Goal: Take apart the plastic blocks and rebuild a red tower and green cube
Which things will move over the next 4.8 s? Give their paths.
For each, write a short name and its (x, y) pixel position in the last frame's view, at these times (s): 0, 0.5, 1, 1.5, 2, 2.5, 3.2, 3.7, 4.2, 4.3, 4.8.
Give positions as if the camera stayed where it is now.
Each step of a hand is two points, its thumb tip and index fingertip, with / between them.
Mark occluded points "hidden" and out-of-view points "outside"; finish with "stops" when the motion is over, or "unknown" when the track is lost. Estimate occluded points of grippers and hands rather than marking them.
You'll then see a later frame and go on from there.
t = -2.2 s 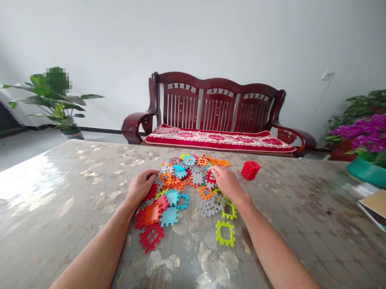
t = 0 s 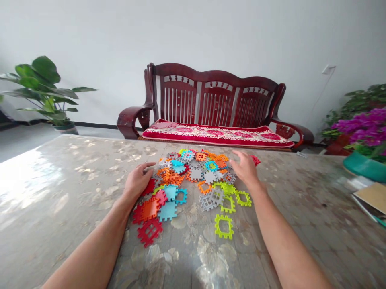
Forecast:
solid red tile: hidden hidden hidden hidden hidden (201, 168) (212, 172) (256, 156) (254, 158) stops
left hand: (152, 169)/(155, 164) (159, 170)/(163, 167) (164, 172)/(166, 168) (165, 173)/(166, 166) (165, 174)/(168, 169) (164, 173)/(169, 171) stops
right hand: (232, 160)/(233, 151) (209, 179)/(204, 173) (194, 175)/(188, 172) (188, 174)/(182, 167) (187, 173)/(183, 170) (205, 164)/(207, 171) (213, 176)/(212, 165) (251, 157)/(258, 153) (250, 155)/(257, 150) (246, 155)/(247, 151) (221, 168)/(222, 161)

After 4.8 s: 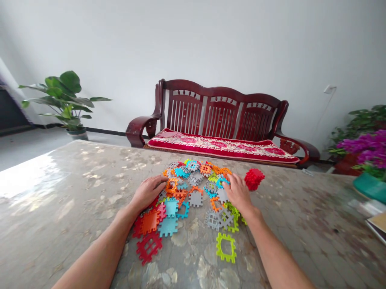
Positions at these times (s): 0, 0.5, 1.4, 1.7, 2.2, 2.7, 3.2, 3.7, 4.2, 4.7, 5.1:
red window tile: (149, 246) (149, 246) (149, 246) (147, 253) (187, 220) (187, 220) (187, 220) (187, 220) (184, 220) (201, 200) (220, 192)
solid red tile: (138, 226) (138, 226) (138, 226) (141, 230) (158, 222) stops
solid orange tile: (150, 222) (150, 222) (150, 222) (170, 211) (198, 196) (201, 200) stops
left hand: (166, 183)/(170, 181) (165, 179)/(168, 175) (153, 172)/(153, 168) (151, 171)/(152, 167) (161, 178)/(163, 173) (161, 180)/(163, 172) (163, 183)/(167, 175) (161, 183)/(167, 175) (161, 182)/(169, 178) stops
right hand: (225, 182)/(225, 175) (215, 183)/(213, 174) (192, 226)/(188, 206) (139, 281)/(136, 243) (204, 215)/(195, 216) (223, 192)/(223, 184) (220, 189)/(219, 182) (220, 186)/(217, 181) (187, 233)/(188, 214) (208, 200)/(203, 196) (226, 185)/(222, 179)

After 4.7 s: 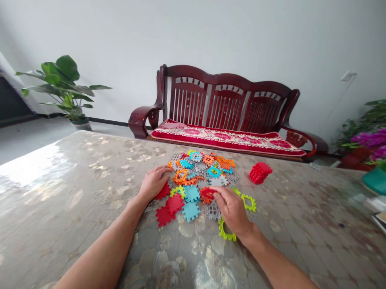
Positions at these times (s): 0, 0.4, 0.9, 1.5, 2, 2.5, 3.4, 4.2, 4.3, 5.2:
red window tile: (208, 193) (226, 185) (226, 185) (227, 195) (227, 193) (240, 179) (265, 166) stops
solid red tile: (175, 203) (175, 203) (175, 203) (175, 203) (175, 203) (175, 203) (175, 203) (186, 202) (190, 203) (204, 188)
solid light blue tile: (191, 211) (191, 211) (191, 211) (191, 211) (191, 211) (191, 211) (191, 211) (200, 204) (202, 204) (207, 201)
left hand: (168, 175)/(173, 171) (168, 175)/(173, 172) (168, 175)/(173, 172) (168, 175)/(173, 172) (168, 175)/(173, 172) (169, 175)/(173, 172) (169, 174)/(173, 171) (159, 170)/(161, 165) (158, 170)/(162, 166) (170, 172)/(174, 166)
right hand: (215, 193)/(209, 189) (233, 178)/(228, 173) (227, 190)/(223, 177) (233, 195)/(227, 183) (229, 200)/(224, 184) (241, 183)/(242, 170) (260, 166)/(271, 159) (195, 211)/(187, 194) (198, 210)/(189, 194) (204, 192)/(202, 180)

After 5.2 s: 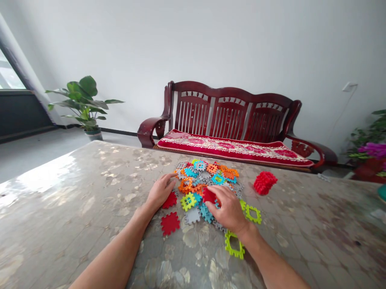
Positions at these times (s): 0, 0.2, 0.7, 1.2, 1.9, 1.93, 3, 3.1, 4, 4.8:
solid red tile: (209, 197) (226, 186) (271, 172) (269, 177) stops
solid red tile: (170, 223) (170, 223) (170, 223) (170, 223) (170, 223) (170, 223) (170, 223) (170, 223) (170, 223) (180, 218)
solid light blue tile: (207, 212) (207, 212) (207, 212) (207, 212) (207, 212) (207, 212) (210, 216) (210, 213) (216, 198) (216, 198)
green frame tile: (235, 244) (235, 244) (235, 244) (235, 244) (235, 244) (235, 244) (235, 244) (235, 244) (234, 247) (241, 226)
left hand: (175, 181)/(179, 175) (182, 186)/(185, 178) (176, 181)/(179, 180) (174, 172)/(174, 167) (184, 160)/(188, 160) (184, 160)/(187, 159) (196, 228)/(207, 200) (198, 220)/(207, 204) (167, 179)/(169, 173) (167, 177)/(171, 175)
right hand: (208, 201)/(206, 189) (224, 187)/(224, 179) (268, 171)/(273, 170) (236, 175)/(236, 169) (232, 166)/(226, 168) (230, 165)/(225, 166) (218, 229)/(212, 206) (219, 220)/(215, 206) (221, 261)/(212, 221) (182, 231)/(183, 218)

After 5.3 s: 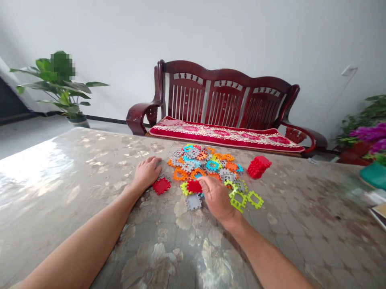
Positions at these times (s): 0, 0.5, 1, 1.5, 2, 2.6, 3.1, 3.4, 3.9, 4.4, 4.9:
solid red tile: (194, 186) (214, 180) (214, 179) (251, 157) (263, 160) (263, 160) (262, 161) (262, 161) (262, 161) (262, 161) hidden
solid red tile: (161, 185) (161, 185) (161, 185) (161, 185) (161, 185) (161, 185) (161, 185) (158, 187) (224, 172) (232, 176) (254, 161)
right hand: (200, 181)/(196, 182) (218, 172)/(217, 165) (215, 185)/(210, 170) (244, 159)/(249, 152) (257, 161)/(267, 152) (258, 160)/(267, 153) (165, 195)/(165, 179) (160, 193)/(163, 190) (224, 171)/(220, 162) (227, 178)/(232, 165) (249, 163)/(253, 155)

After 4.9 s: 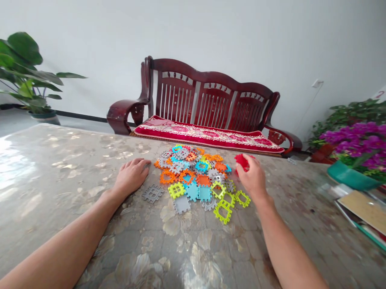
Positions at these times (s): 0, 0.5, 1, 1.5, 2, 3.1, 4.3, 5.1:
solid red tile: (242, 161) (253, 159) stops
red cut-out tile: hidden hidden hidden hidden hidden (184, 158) (204, 174) (205, 176)
left hand: (147, 168)/(150, 162) (146, 167)/(149, 162) (148, 168)/(150, 162) (156, 171)/(160, 163) (150, 166)/(150, 172) (154, 166)/(155, 167) (172, 157)/(173, 153) (175, 160)/(169, 154)
right hand: (238, 164)/(241, 155) (250, 159)/(257, 153) (211, 174)/(209, 166) (182, 184)/(180, 174) (182, 166)/(181, 163) (186, 160)/(182, 158) (206, 180)/(203, 170) (201, 180)/(203, 171)

